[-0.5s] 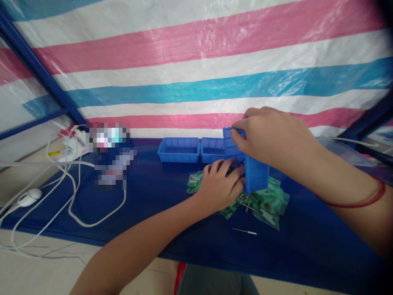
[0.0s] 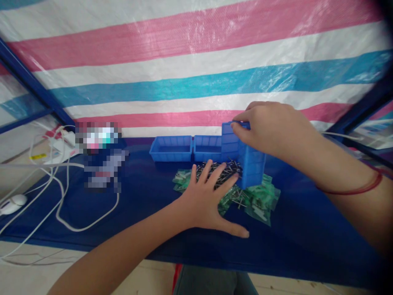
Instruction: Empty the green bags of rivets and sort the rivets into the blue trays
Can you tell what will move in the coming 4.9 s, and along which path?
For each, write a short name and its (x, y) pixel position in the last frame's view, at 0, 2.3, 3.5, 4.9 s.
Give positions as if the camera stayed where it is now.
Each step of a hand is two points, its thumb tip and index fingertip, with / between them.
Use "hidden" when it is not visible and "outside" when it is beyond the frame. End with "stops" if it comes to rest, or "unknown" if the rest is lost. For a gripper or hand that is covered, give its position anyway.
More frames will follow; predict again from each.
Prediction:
blue plastic tray: (244, 156) (269, 141) (266, 147) (266, 147)
left hand: (250, 237)/(239, 175) (202, 155)/(202, 147) (214, 205)/(215, 175) (122, 133)/(112, 128)
right hand: (236, 123)/(237, 125) (301, 131)/(296, 134) (239, 170)/(236, 170) (228, 196)/(219, 171)

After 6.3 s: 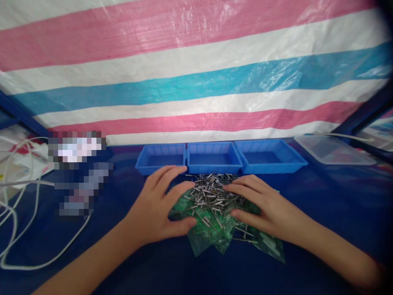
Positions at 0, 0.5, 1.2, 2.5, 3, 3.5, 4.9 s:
heap of loose metal rivets: (209, 193) (212, 185) (217, 195) stops
single metal rivet: hidden hidden (196, 292) hidden hidden (229, 281) hidden
left hand: (190, 217)/(191, 185) (223, 238)/(219, 201) (189, 169)/(190, 160) outside unknown
right hand: (235, 215)/(224, 191) (226, 224)/(219, 193) (239, 173)/(237, 154) outside outside outside (249, 180)/(244, 162)

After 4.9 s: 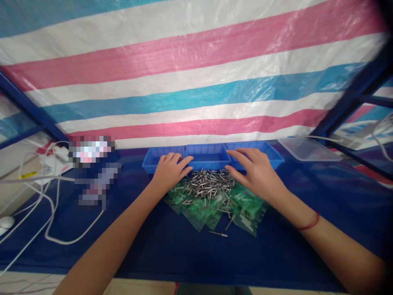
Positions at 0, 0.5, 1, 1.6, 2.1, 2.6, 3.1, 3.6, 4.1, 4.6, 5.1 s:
small green bag of rivets: hidden (176, 191) (176, 191) (191, 174) (208, 171) (207, 168) (207, 165) (195, 155) (166, 163) stops

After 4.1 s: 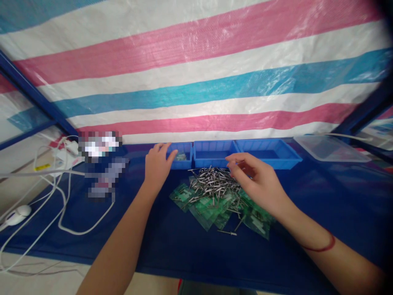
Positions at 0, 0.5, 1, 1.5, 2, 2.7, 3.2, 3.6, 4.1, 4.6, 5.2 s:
small green bag of rivets: (181, 197) (181, 197) (185, 193) (198, 179) (208, 169) (210, 167) (209, 168) (210, 168) (191, 154) (167, 159) (167, 159)
left hand: (175, 150)/(172, 145) (187, 200)/(187, 184) (188, 194)/(187, 183) (197, 177)/(191, 173) (199, 171)/(200, 172) (199, 168)/(197, 171) (198, 164)/(199, 164) (197, 168)/(200, 164) (177, 154)/(178, 153) (158, 150)/(156, 146) (199, 187)/(194, 181)
right hand: (231, 167)/(226, 162) (219, 190)/(210, 189) (216, 194)/(208, 193) (212, 187)/(210, 177) (222, 173)/(222, 181) (224, 167)/(223, 174) (226, 167)/(222, 164) (223, 170)/(221, 167) (226, 170)/(223, 172) (224, 175)/(221, 177) (222, 180)/(218, 181)

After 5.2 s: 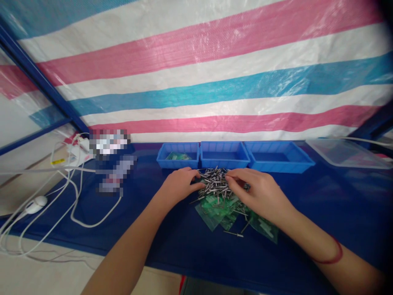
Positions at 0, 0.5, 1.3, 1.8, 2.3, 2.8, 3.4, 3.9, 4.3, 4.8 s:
small green bag of rivets: hidden (198, 181) (198, 184) (213, 167) (218, 168) (222, 163) (221, 166) (179, 140) (183, 151) (183, 156)
left hand: (206, 186)/(200, 180) (203, 188)/(201, 179) (194, 181)/(192, 184) (201, 163)/(200, 166) (209, 167)/(209, 169) (210, 166)/(211, 169) (209, 169)/(210, 165) (172, 146)/(171, 143) (176, 151)/(172, 145) (207, 179)/(206, 183)
right hand: (229, 180)/(225, 181) (227, 182)/(224, 184) (226, 184)/(223, 187) (223, 182)/(222, 175) (229, 171)/(228, 180) (235, 165)/(232, 166) (232, 167)/(232, 165) (240, 160)/(235, 162) (240, 163)/(234, 161) (224, 219)/(219, 213)

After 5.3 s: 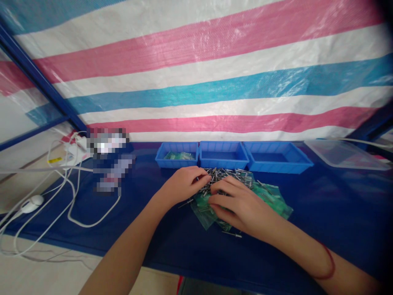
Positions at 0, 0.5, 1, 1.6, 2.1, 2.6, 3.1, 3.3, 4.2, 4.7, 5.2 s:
small green bag of rivets: (210, 202) (220, 176) (216, 168) (220, 163) (217, 166) (170, 148) (174, 155) stops
small green bag of rivets: hidden (203, 215) (203, 215) (203, 215) (203, 215) (203, 215) (203, 215) (204, 209) (221, 170) (222, 163) (225, 168)
left hand: (210, 177)/(208, 183) (212, 173)/(211, 178) (208, 166)/(203, 171) (207, 162)/(209, 164) (203, 166)/(205, 162) (163, 149)/(162, 144) (202, 176)/(202, 178) (204, 176)/(205, 178) (215, 176)/(208, 184) (209, 166)/(210, 165) (211, 168)/(210, 164)
right hand: (214, 205)/(210, 207) (229, 172)/(227, 172) (227, 173)/(228, 178) (237, 162)/(231, 165) (236, 175)/(230, 170) (244, 174)/(237, 169) (207, 242)/(207, 226) (205, 228)/(209, 225) (238, 168)/(236, 178) (239, 168)/(236, 169) (237, 169)/(236, 164)

